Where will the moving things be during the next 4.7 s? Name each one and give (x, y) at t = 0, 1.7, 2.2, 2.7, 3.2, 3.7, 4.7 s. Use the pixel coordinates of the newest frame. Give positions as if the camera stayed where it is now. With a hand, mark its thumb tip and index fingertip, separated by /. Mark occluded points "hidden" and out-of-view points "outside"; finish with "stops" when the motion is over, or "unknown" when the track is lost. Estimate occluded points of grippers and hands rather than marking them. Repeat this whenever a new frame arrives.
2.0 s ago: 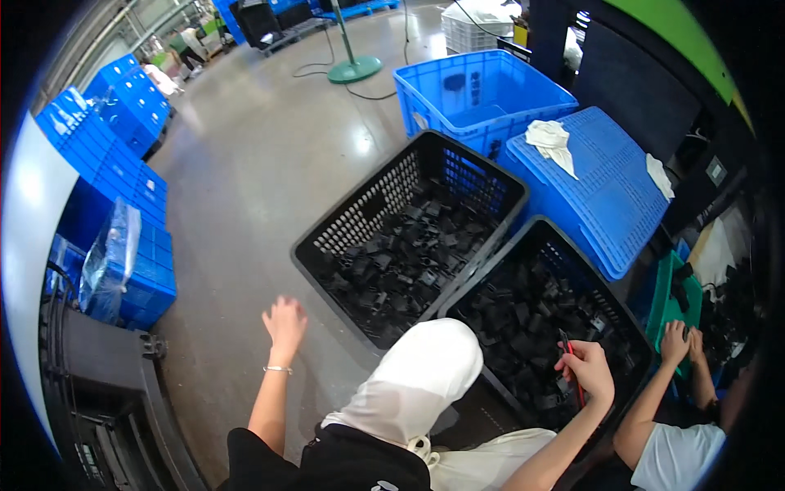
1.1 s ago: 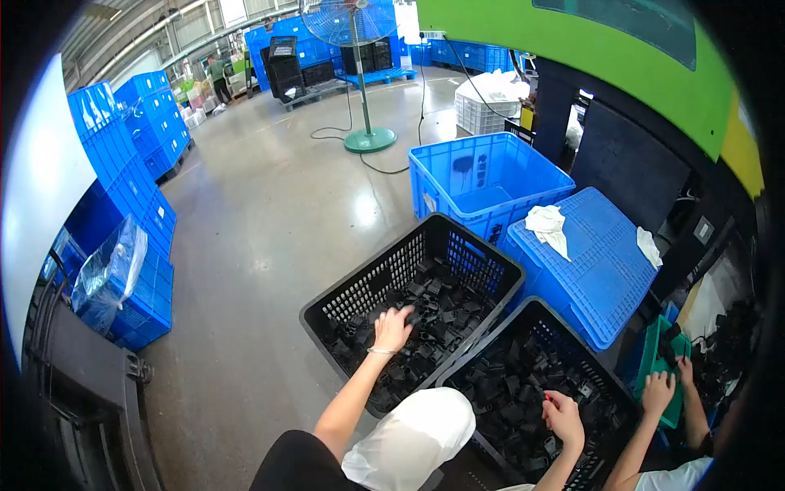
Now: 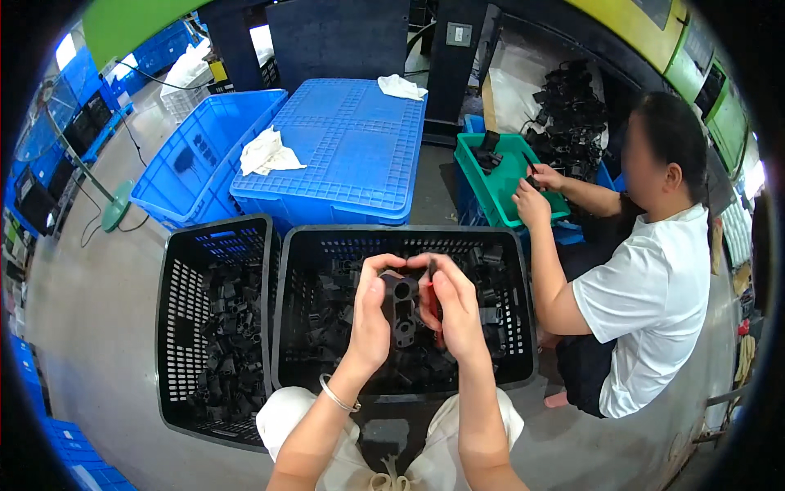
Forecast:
red-handled trimming knife: (434, 295) (383, 294) (386, 292) (392, 291) (384, 301) (429, 306) (442, 308)
black molded plastic part: (404, 309) (366, 301) (367, 299) (374, 300) (375, 302) (394, 274) (401, 305)
left hand: (370, 274)/(397, 268) (330, 292)/(363, 275) (336, 285)/(366, 270) (346, 281)/(375, 271) (335, 261)/(375, 264) (383, 285)/(376, 244) (406, 315)/(394, 291)
right hand: (427, 278)/(411, 264) (386, 305)/(379, 265) (389, 302)/(383, 263) (396, 302)/(388, 267) (388, 310)/(384, 263) (413, 286)/(409, 274) (419, 293)/(418, 316)

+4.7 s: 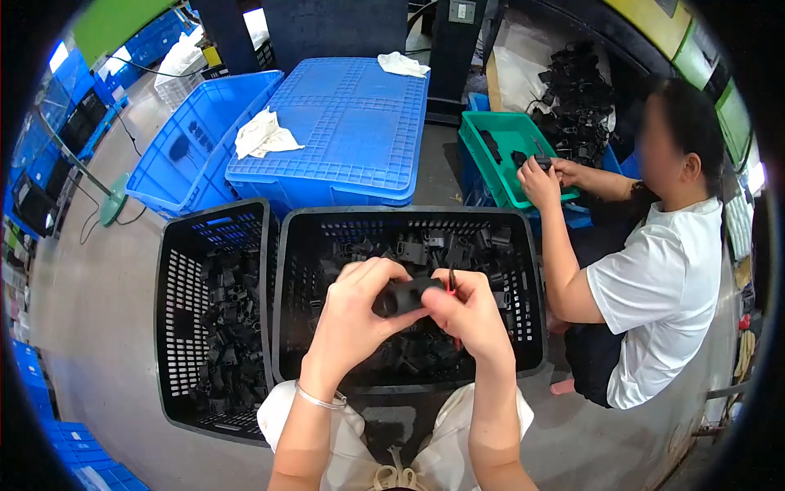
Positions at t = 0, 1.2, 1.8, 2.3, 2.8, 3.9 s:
red-handled trimming knife: (454, 298) (402, 290) (405, 290) stops
black molded plastic part: (408, 296) (384, 279) (387, 281) (397, 280) (393, 275) (390, 280)
left hand: (414, 306)/(400, 279) (391, 295)/(382, 265) (394, 295)/(383, 263) (404, 291)/(393, 265) (402, 294)/(393, 261) (398, 295)/(384, 256)
right hand: (428, 282)/(427, 307) (407, 297)/(409, 294) (406, 298)/(417, 303) (412, 294)/(425, 294) (410, 302)/(412, 298) (406, 300)/(415, 296)

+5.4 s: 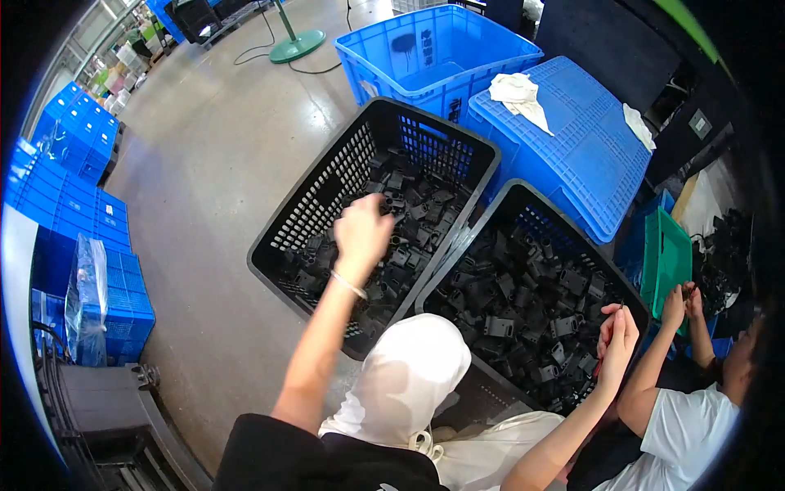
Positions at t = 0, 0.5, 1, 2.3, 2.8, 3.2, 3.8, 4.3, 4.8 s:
red-handled trimming knife: (604, 349) (607, 322) (608, 348) (621, 331) (609, 329) (626, 351) (629, 365) (638, 361) (640, 348)
black molded plastic part: hidden (331, 238) (588, 329) (599, 321) (595, 314) (608, 315) (618, 325) (616, 335) (612, 349)
left hand: (385, 218)/(378, 203) (326, 248)/(329, 240) (577, 342)/(609, 303) (602, 321)/(619, 307) (597, 316)/(613, 301) (618, 312)/(621, 300) (611, 348)/(621, 317) (600, 360)/(619, 311) (606, 376)/(634, 333)
right hand: (619, 308)/(603, 313) (610, 310)/(597, 312) (585, 336)/(601, 303) (614, 335)/(628, 315) (604, 334)/(620, 312) (603, 340)/(625, 310) (642, 333)/(630, 310) (618, 346)/(628, 314) (633, 330)/(629, 313)

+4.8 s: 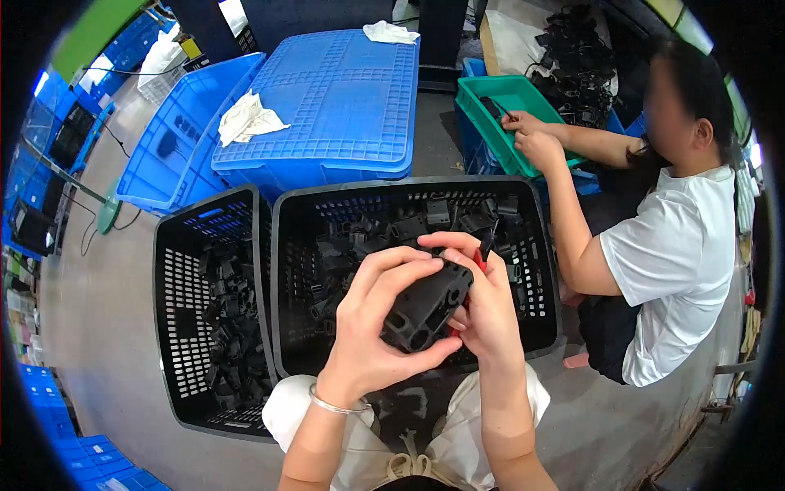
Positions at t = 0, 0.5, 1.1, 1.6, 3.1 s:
red-handled trimming knife: (480, 261) (470, 269) (439, 274) (417, 281) (447, 297)
black molded plastic part: (427, 303) (412, 274) (386, 277) (380, 287) hidden
left hand: (449, 336)/(431, 270) (430, 305)/(395, 240) (402, 307)/(384, 245) (393, 314)/(377, 253) (427, 314)/(418, 289)
right hand: (447, 253)/(425, 241) (422, 263)/(437, 254) (428, 287)/(415, 246) (409, 293)/(406, 239) (457, 307)/(437, 290)

